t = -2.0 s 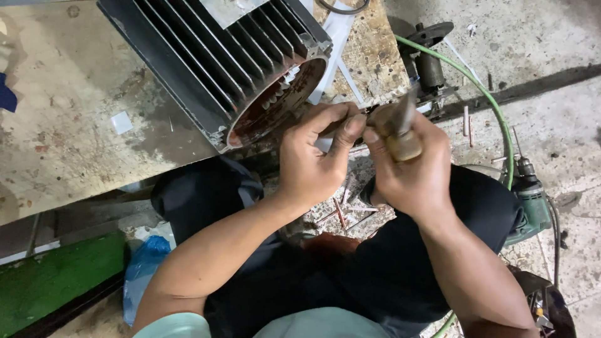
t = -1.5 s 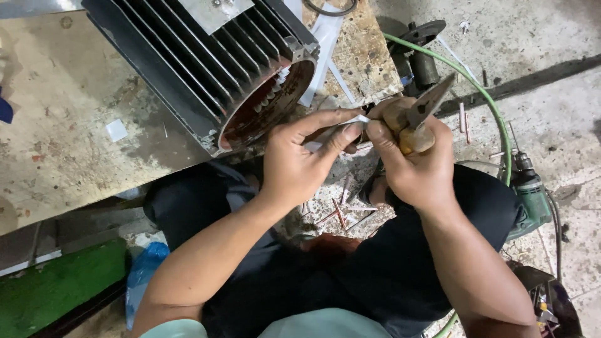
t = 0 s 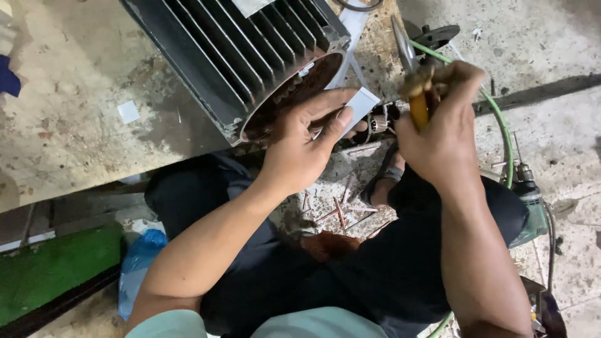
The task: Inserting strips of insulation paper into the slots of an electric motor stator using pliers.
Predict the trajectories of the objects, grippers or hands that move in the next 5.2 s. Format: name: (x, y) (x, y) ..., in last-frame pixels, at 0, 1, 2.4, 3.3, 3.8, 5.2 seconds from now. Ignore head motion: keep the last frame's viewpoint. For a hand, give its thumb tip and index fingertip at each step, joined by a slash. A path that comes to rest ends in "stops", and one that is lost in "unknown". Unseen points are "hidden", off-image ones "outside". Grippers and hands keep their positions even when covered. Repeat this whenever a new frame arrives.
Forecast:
yellow-handled long-nose pliers: (414, 80) (378, 59) stops
white insulation paper strip: (351, 112) (367, 128) (370, 139) (377, 133) (375, 162) (368, 134)
left hand: (350, 114)/(358, 96) (367, 124)/(373, 100) (367, 128)/(368, 102) (379, 129)/(381, 105) (381, 124)/(381, 103) (348, 133)/(348, 108)
right hand: (405, 108)/(432, 76) (379, 113)/(389, 103) (391, 110)/(375, 88) (389, 111)/(402, 100) (393, 103)/(392, 88) (353, 145)/(352, 120)

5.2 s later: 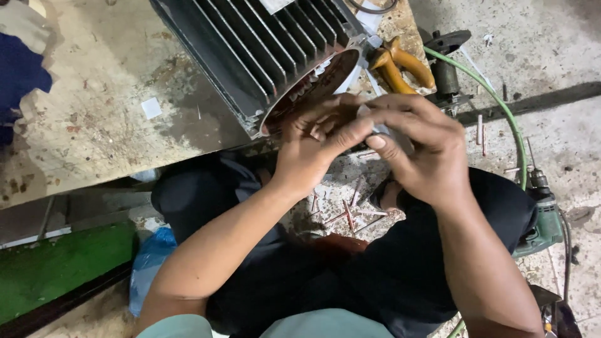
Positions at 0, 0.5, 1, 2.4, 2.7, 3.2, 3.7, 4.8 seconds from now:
white insulation paper strip: (383, 130) (373, 117) (312, 121) (301, 126) (300, 124) (298, 120) (294, 109) (283, 111)
left hand: (363, 128)/(364, 105) (335, 156)/(341, 129) (255, 34)/outside (230, 50)/(237, 31) (227, 49)/(235, 30) (233, 47)/(234, 33) (229, 51)/(238, 31) (232, 53)/(236, 30)
right hand: (367, 140)/(367, 116) (357, 128)/(367, 109) (294, 115)/(293, 104) (292, 125)/(294, 110) (290, 119)/(288, 108) (292, 129)/(297, 112) (293, 128)/(300, 113) (282, 104)/(302, 101)

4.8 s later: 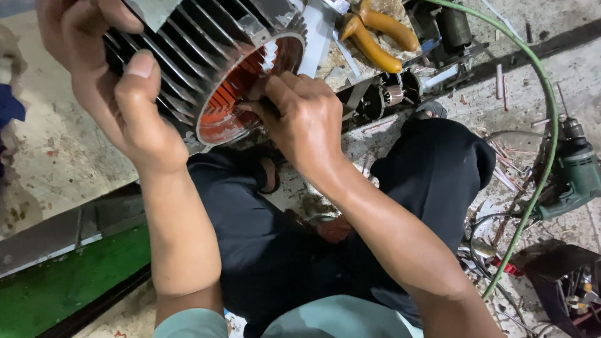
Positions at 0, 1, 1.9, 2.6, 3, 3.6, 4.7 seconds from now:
white insulation paper strip: (242, 107) hidden (245, 93) (248, 90) (250, 90) (250, 93) (247, 98)
left hand: (136, 64)/(140, 35) outside outside/(62, 32) outside/(70, 30) outside/(59, 16) (88, 13)/outside (360, 160)/(376, 150)
right hand: (240, 100)/(261, 93) (251, 81)/(262, 76) (251, 96)/(259, 76) (266, 81)/(269, 76) (265, 81)/(266, 65) (259, 88)/(267, 67) (347, 48)/outside

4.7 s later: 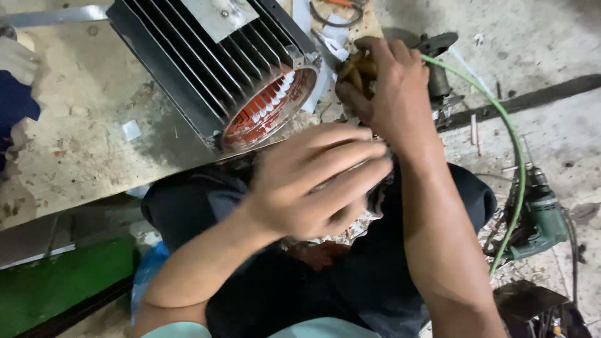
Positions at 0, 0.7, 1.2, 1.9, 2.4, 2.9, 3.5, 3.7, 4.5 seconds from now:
yellow-handled long-nose pliers: (355, 66) (397, 37) (404, 41) (460, 62) (422, 121) (414, 129) (403, 120) (387, 125) (393, 122)
white insulation paper strip: hidden (341, 78) (374, 76) (388, 116) (355, 137) (335, 132) (310, 124) (314, 124) (321, 110)
left hand: (353, 170)/(367, 162) (370, 133)/(364, 79) (360, 119)/(375, 79) (384, 119)/(392, 101) (357, 140)/(365, 124) (349, 136)/(354, 120) (344, 117)/(350, 103) (350, 123)/(353, 104) (334, 113)/(340, 95)
right hand: (346, 82)/(366, 41) (389, 48)/(410, 14) (382, 57)/(403, 34) (435, 76)/(443, 23) (381, 133)/(381, 143) (364, 127)/(379, 150) (357, 117)/(365, 118) (370, 118)/(367, 113) (362, 143)/(364, 134)

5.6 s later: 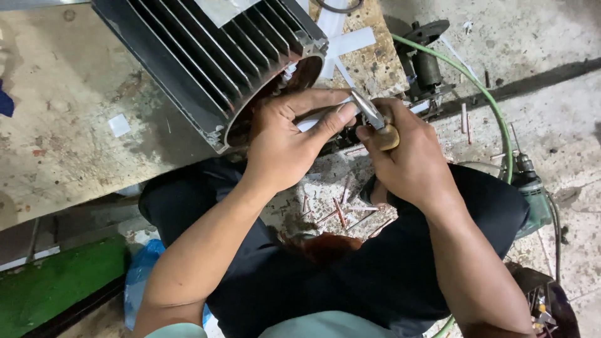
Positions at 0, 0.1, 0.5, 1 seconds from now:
yellow-handled long-nose pliers: (380, 127) (379, 127) (393, 115) (460, 92)
white insulation paper strip: (327, 113) (325, 113) (338, 110) (387, 100)
left hand: (350, 112)/(351, 99) (350, 111)/(350, 98) (348, 104)/(347, 81) (358, 124)/(358, 85)
right hand: (365, 131)/(370, 110) (356, 135)/(368, 110) (351, 142)/(356, 125) (397, 98)/(407, 107)

